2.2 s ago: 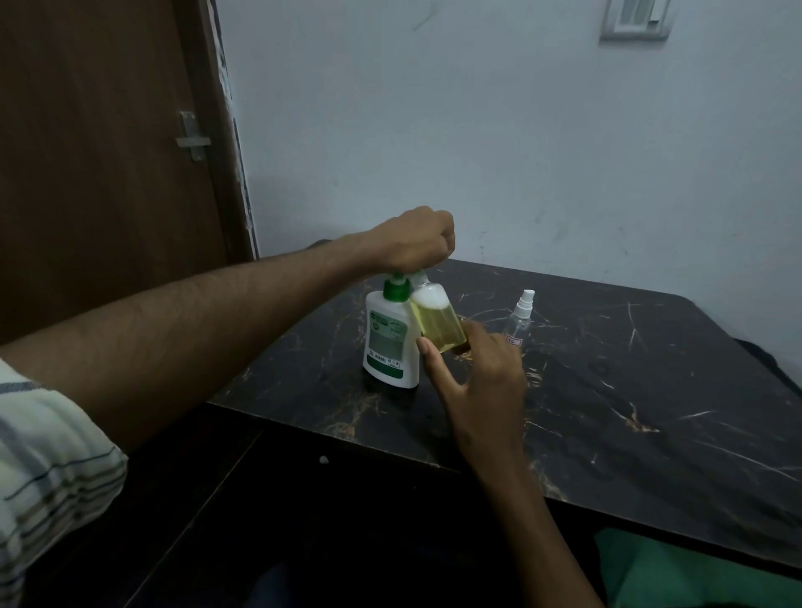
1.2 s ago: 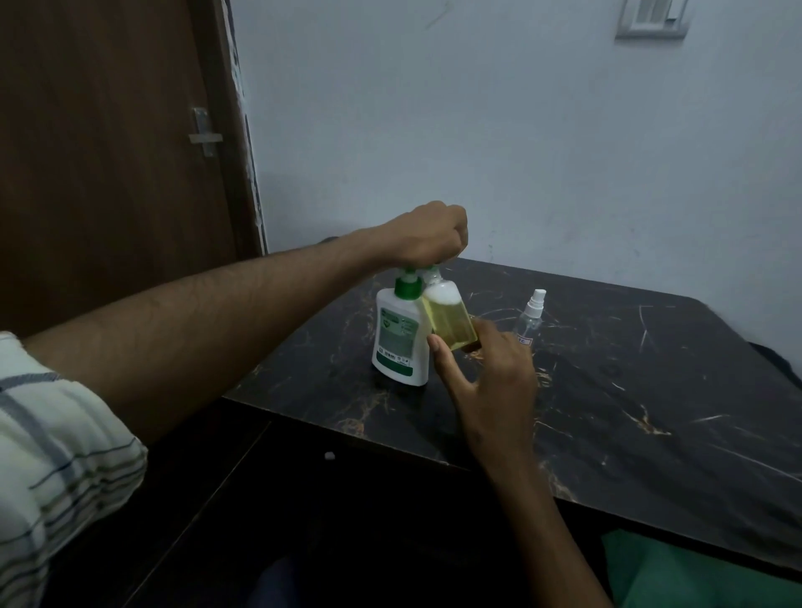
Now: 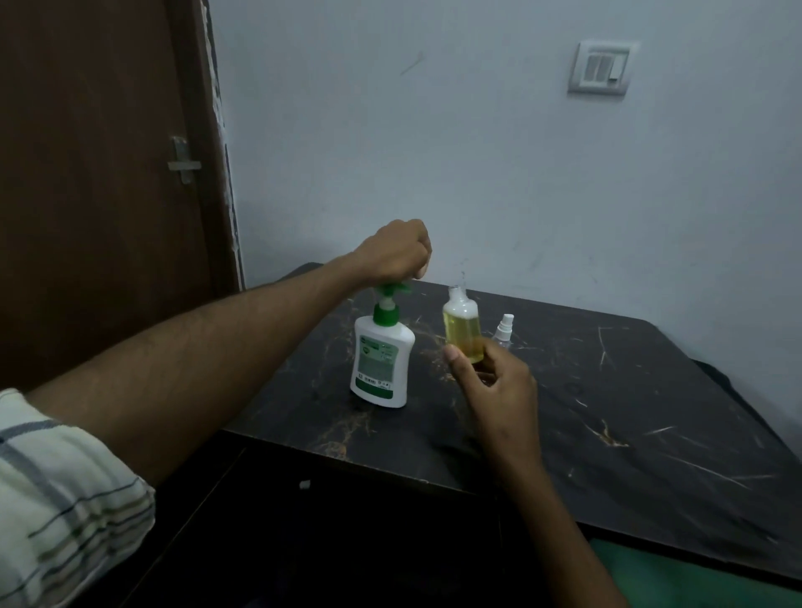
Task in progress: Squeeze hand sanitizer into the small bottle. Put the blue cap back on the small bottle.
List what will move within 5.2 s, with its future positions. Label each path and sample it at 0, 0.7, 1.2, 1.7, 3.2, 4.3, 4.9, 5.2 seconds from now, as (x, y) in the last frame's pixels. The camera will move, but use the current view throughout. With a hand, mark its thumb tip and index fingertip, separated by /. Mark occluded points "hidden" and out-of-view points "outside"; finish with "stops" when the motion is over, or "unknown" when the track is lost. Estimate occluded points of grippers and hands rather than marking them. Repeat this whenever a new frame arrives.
small bottle of yellow liquid: (462, 327) (498, 362) (463, 390) (458, 408) stops
blue spray cap with tube: hidden (476, 366) (476, 366) (476, 366) (520, 366) (456, 376) stops
left hand: (408, 265)/(417, 278) (452, 272)/(443, 281) (485, 400)/(473, 390) (477, 426)/(462, 395) (472, 422)/(455, 395) stops
right hand: (453, 344)/(453, 354) (490, 380)/(481, 375) (461, 424)/(460, 419) (489, 385)/(493, 361) (508, 379)/(507, 364) (471, 375)/(443, 380) (423, 357)/(444, 361) (452, 351)/(465, 353)

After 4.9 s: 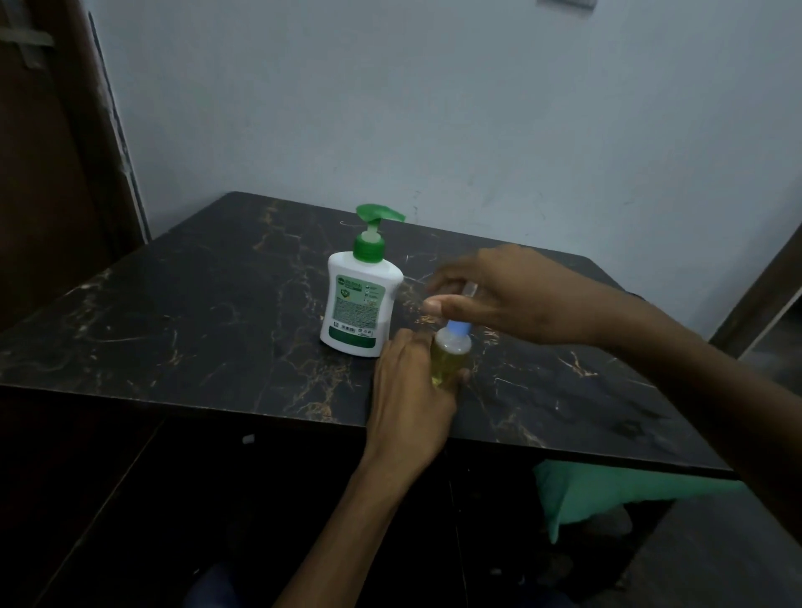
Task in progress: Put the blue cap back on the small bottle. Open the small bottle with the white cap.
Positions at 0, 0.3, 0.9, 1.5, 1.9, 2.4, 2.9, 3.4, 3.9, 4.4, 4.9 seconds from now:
small bottle of yellow liquid: (450, 357) (449, 356) (451, 356) (453, 359) (450, 359) (459, 323) (457, 293) stops
blue spray cap with tube: (459, 326) (460, 321) (460, 321) (462, 310) (459, 319) (462, 292) (459, 265) stops
small clear bottle: (474, 297) (474, 297) (474, 297) (474, 297) (474, 297) (474, 297) (475, 298) (523, 364) (464, 377) stops
white spray cap with tube: (488, 262) (488, 262) (488, 262) (488, 262) (488, 262) (488, 262) (491, 265) (552, 316) (518, 342) (487, 336) (490, 335)
left hand: (465, 365)/(443, 338) (465, 367)/(446, 341) (462, 369)/(443, 350) (464, 367)/(443, 341) (465, 369)/(451, 344) (463, 339)/(442, 306) (464, 308)/(453, 289) (526, 375)/(507, 323) (479, 389)/(483, 357) (470, 386)/(476, 360) (471, 387)/(476, 358)
right hand: (426, 300)/(440, 303) (457, 291)/(464, 292) (472, 333)/(440, 323) (433, 327)/(441, 316) (451, 333)/(451, 326) (503, 326)/(512, 309) (473, 296)/(485, 289) (518, 365)/(532, 350) (477, 336)/(520, 351) (468, 351)/(479, 343) (455, 348)/(477, 336)

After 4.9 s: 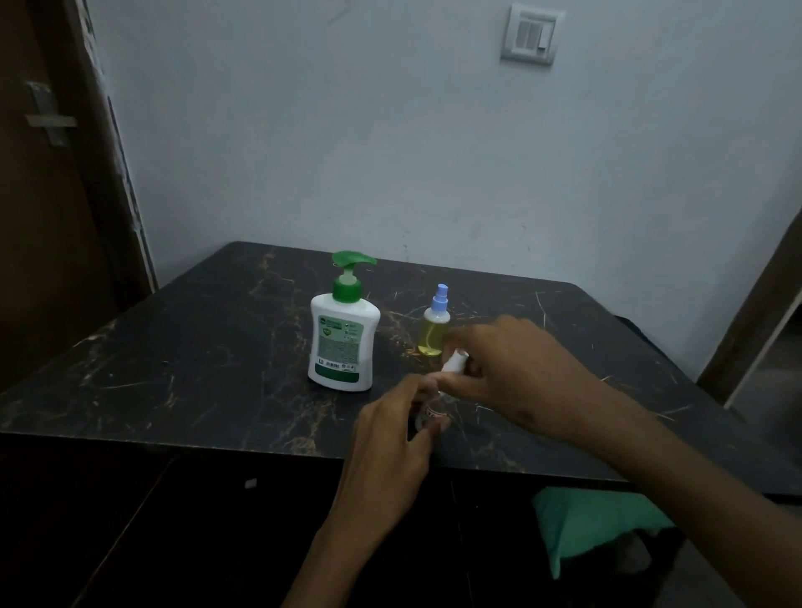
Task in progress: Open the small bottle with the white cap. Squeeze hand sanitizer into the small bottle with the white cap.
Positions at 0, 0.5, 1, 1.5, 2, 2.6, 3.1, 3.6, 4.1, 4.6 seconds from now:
small clear bottle: (434, 406) (438, 409) (437, 396) (437, 396) (435, 396) (436, 395) (434, 391) (409, 303) (398, 296) (399, 300)
white spray cap with tube: (455, 364) (466, 368) (504, 313) (481, 365) (419, 356) (423, 349) stops
left hand: (447, 415)/(449, 387) (446, 416)/(451, 392) (443, 415)/(446, 395) (443, 414)/(444, 393) (443, 413)/(445, 389) (446, 414)/(446, 396) (443, 409)/(443, 377) (358, 188)/(365, 190) (347, 222)/(345, 227) (355, 230)/(352, 233)
right hand: (426, 377)/(447, 365) (468, 385)/(447, 387) (510, 332)/(485, 339) (480, 371)/(462, 357) (417, 363)/(424, 362) (450, 371)/(434, 352) (437, 418)/(425, 365) (404, 324)/(410, 292) (396, 316)/(404, 273) (393, 324)/(411, 291)

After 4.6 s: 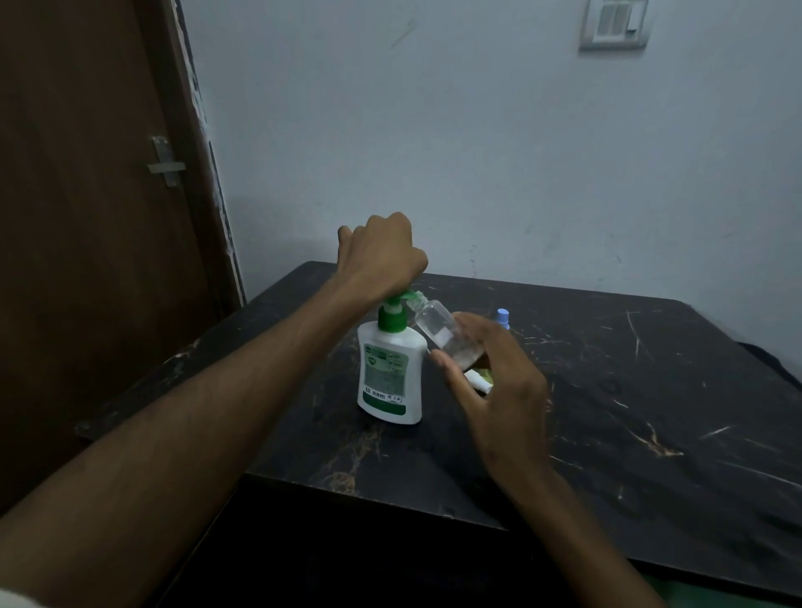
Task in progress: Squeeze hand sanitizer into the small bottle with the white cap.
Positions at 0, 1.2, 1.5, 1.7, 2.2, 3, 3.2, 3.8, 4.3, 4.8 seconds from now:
right hand: (438, 357)/(460, 321) (451, 366)/(464, 328) (449, 364)/(463, 333) (450, 365)/(464, 335) (448, 365)/(462, 339) (449, 363)/(462, 344) stops

